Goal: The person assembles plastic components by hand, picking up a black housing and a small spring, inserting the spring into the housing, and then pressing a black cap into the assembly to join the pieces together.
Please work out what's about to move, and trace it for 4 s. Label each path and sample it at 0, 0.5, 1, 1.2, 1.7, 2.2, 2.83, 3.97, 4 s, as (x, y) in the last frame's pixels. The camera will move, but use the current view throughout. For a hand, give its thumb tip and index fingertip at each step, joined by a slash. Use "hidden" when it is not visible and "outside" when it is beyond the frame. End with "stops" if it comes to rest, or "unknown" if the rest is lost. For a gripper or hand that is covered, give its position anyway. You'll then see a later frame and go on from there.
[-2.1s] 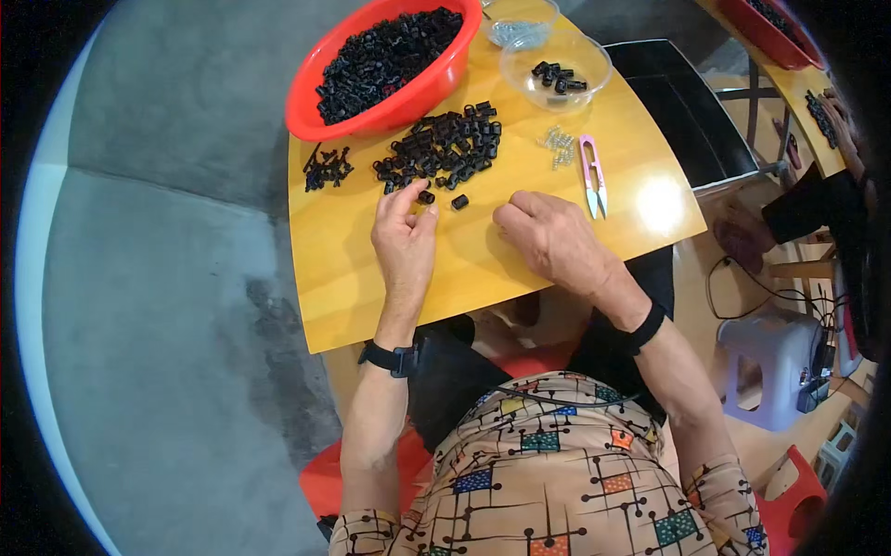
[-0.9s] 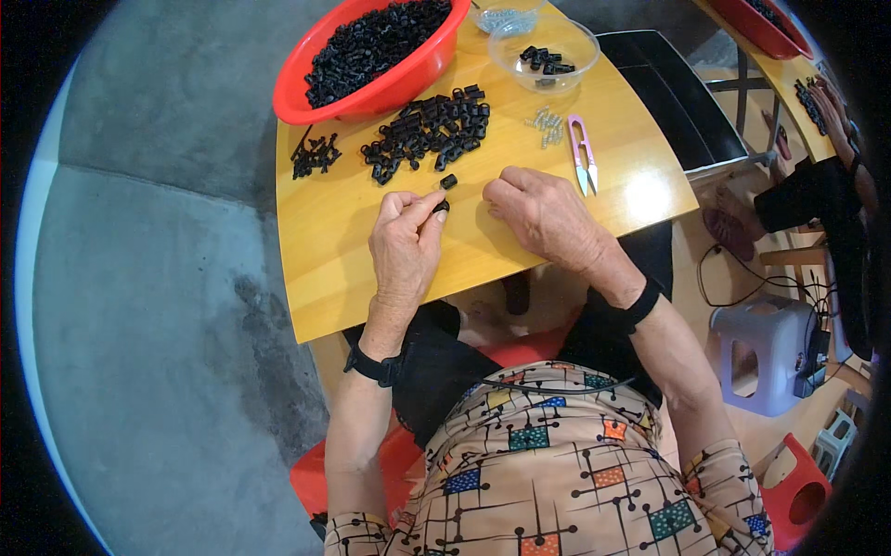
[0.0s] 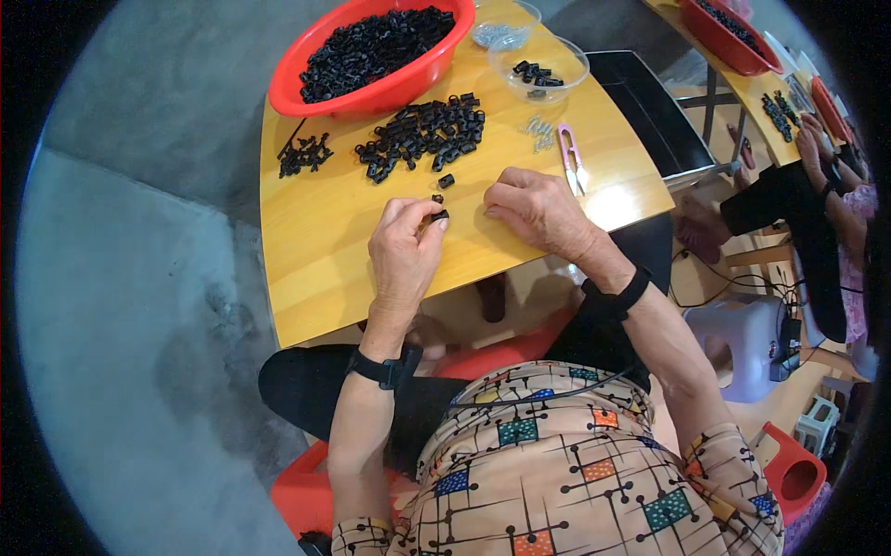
black plastic housing: (439, 215) (439, 215) (441, 215) (441, 215) (453, 235) (462, 248) (451, 243) (396, 226) (395, 227)
small metal spring: hidden hidden (495, 211) (497, 212) (471, 233) (473, 247) hidden hidden hidden
left hand: (440, 223)/(434, 208) (443, 223)/(438, 204) (442, 222)/(437, 211) (441, 219)/(439, 210) (450, 239)/(452, 226) (461, 256)/(462, 241) (451, 250)/(452, 241) (386, 232)/(394, 220) (386, 233)/(394, 221)
right hand: (499, 212)/(502, 204) (504, 210)/(504, 203) (509, 211)/(511, 202) (511, 213)/(513, 203) (487, 236)/(488, 228) (481, 252)/(487, 241) (466, 246)/(472, 235) (462, 182)/(451, 174) (463, 182)/(451, 174)

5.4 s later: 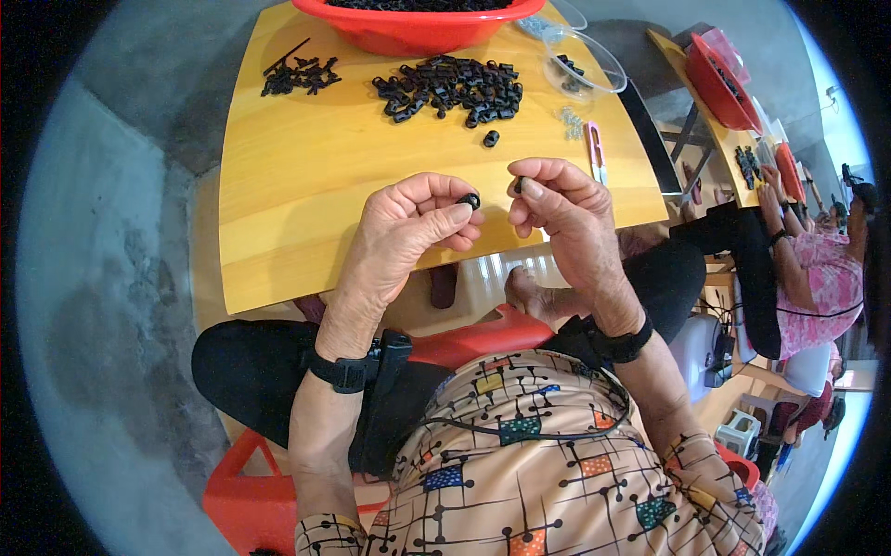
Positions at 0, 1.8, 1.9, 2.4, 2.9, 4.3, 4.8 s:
black plastic housing: (469, 202) (539, 320) (549, 332) (546, 306) (542, 281) (534, 259) hidden
small black cap: (518, 185) (547, 322) (557, 333) (555, 307) (553, 281) (544, 256) hidden
left hand: (463, 206)/(469, 195) (541, 322)/(535, 324) (551, 333)/(543, 338) (562, 357)/(560, 359) (531, 274)/(539, 270) (523, 264)/(524, 257) (418, 134)/(416, 110)
right hand: (527, 187)/(513, 169) (546, 331)/(558, 320) (557, 345)/(568, 333) (558, 358)/(562, 338) (582, 266)/(556, 268) (550, 255)/(551, 254) (606, 56)/(603, 56)

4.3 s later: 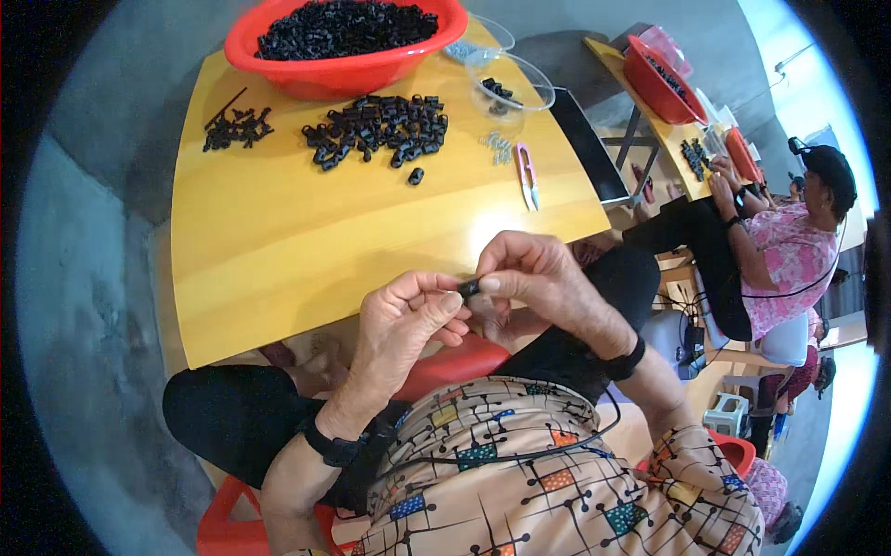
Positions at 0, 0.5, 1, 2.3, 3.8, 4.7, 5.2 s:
black plastic housing: (416, 177) (416, 177) (416, 177) (416, 177) (417, 202) (426, 217) (425, 223)
small metal spring: hidden hidden hidden hidden (447, 201) (434, 217) (432, 223)
left hand: (456, 296)/(458, 287) (347, 179)/(344, 155) (371, 188)/(383, 157) (401, 202)/(396, 165) (408, 201)/(411, 190) (422, 221)/(423, 208) (416, 220)/(420, 211)
right hand: (483, 283)/(485, 281) (532, 73)/(530, 72) (446, 178)/(440, 161) (459, 186)/(463, 187) (457, 200)/(453, 196) (444, 219)/(439, 206) (438, 228)/(436, 219)

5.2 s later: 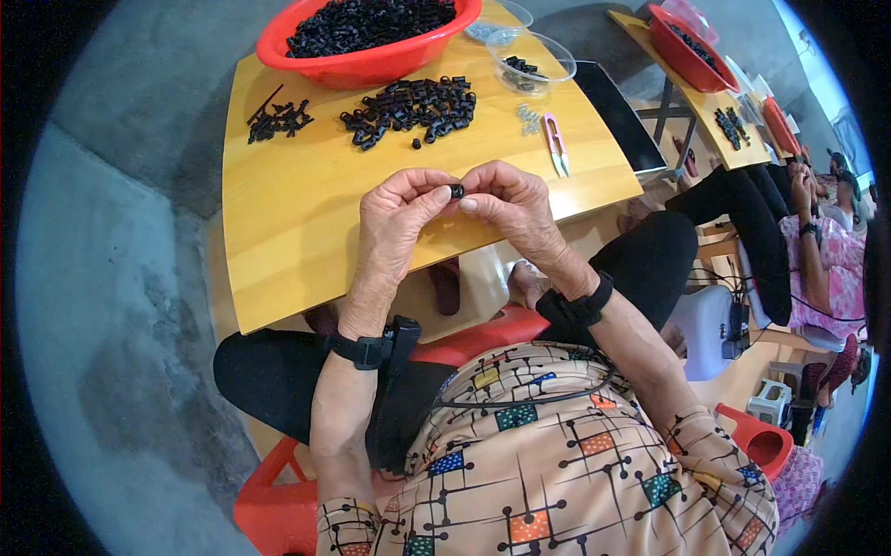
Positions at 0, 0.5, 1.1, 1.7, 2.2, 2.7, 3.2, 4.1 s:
black plastic housing: (455, 192) (460, 200) (394, 189) (395, 193) (438, 212) (468, 242) (490, 262) (544, 324)
small black cap: (416, 143) (416, 143) (416, 143) (423, 192) (478, 197) (475, 241) (497, 262) (549, 325)
left hand: (446, 190)/(449, 181) (456, 205)/(455, 194) (401, 195)/(397, 190) (400, 198)/(399, 192) (441, 223)/(441, 210) (468, 252)/(468, 239) (488, 270)/(488, 258) (540, 326)/(541, 324)
right hand: (468, 196)/(466, 188) (472, 191)/(470, 194) (441, 139)/(437, 125) (433, 197)/(432, 185) (484, 201)/(486, 191) (482, 259)/(492, 229) (495, 281)/(508, 256) (556, 329)/(562, 324)

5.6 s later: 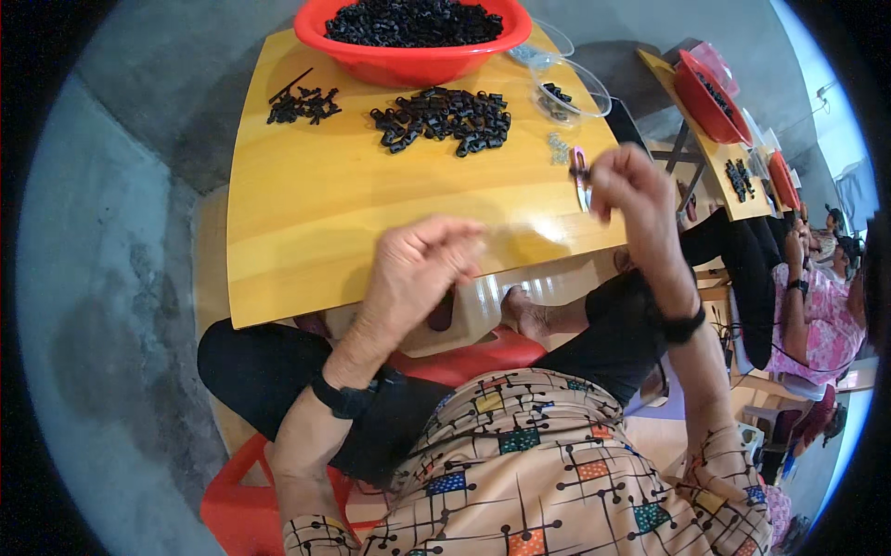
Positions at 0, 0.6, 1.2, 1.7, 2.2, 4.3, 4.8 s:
left hand: (475, 245)/(480, 232) (422, 150)/(421, 125) (444, 163)/(440, 126) (434, 187)/(437, 149) (382, 153)/(395, 122) (439, 205)/(439, 199) (416, 202)/(422, 188)
right hand: (597, 173)/(595, 175) (591, 124)/(587, 116) (536, 208)/(536, 201) (535, 210)/(537, 203) (534, 211)/(535, 204) (535, 208)/(536, 203) (496, 179)/(493, 164)

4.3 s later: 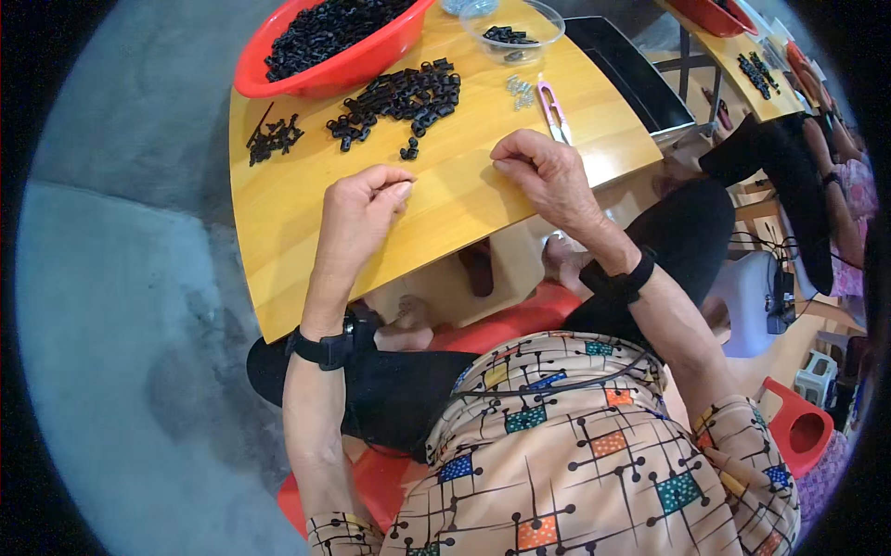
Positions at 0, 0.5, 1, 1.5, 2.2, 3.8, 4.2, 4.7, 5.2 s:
black plastic housing: hidden (377, 192) (385, 204) (393, 201) (389, 198) (392, 201) stops
small black cap: (412, 154) (412, 154) (430, 159) (442, 158) (442, 158) hidden (461, 137) (476, 139) (476, 139)
left hand: (406, 191)/(409, 184) (378, 197)/(385, 181) (389, 206)/(394, 194) (394, 204)/(401, 196) (388, 205)/(396, 188) (387, 205)/(398, 194) unknown
right hand: (505, 163)/(506, 158) (449, 149)/(443, 135) (450, 160)/(451, 150) (509, 109)/(512, 96) (512, 125)/(506, 116) (466, 153)/(462, 144) (465, 146)/(463, 136) (497, 123)/(497, 106) (480, 126)/(489, 121)

